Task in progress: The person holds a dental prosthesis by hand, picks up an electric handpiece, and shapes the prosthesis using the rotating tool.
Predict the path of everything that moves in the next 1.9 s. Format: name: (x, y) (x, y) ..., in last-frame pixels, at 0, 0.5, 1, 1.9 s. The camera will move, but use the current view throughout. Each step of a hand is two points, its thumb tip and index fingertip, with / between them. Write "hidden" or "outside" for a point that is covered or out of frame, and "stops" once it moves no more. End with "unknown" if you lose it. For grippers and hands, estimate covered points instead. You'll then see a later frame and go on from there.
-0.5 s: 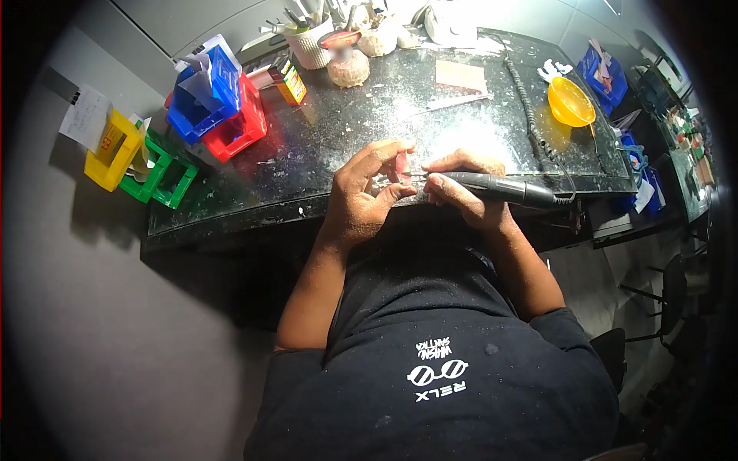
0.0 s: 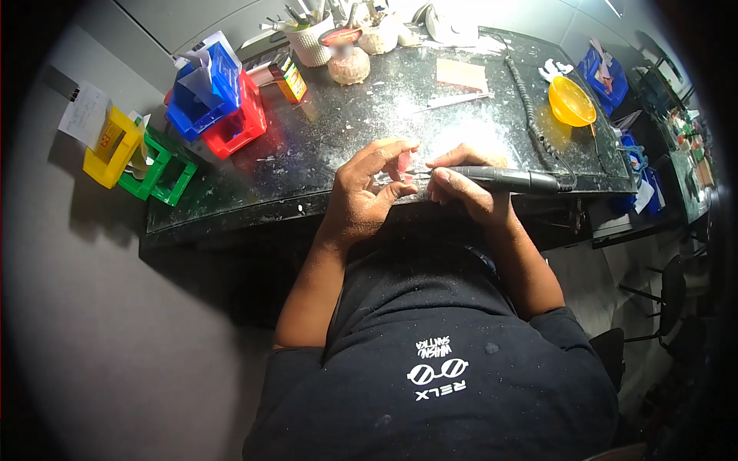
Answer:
left hand: (417, 188)/(414, 146) (415, 184)/(409, 145) (408, 179)/(404, 142) (407, 176)/(400, 142)

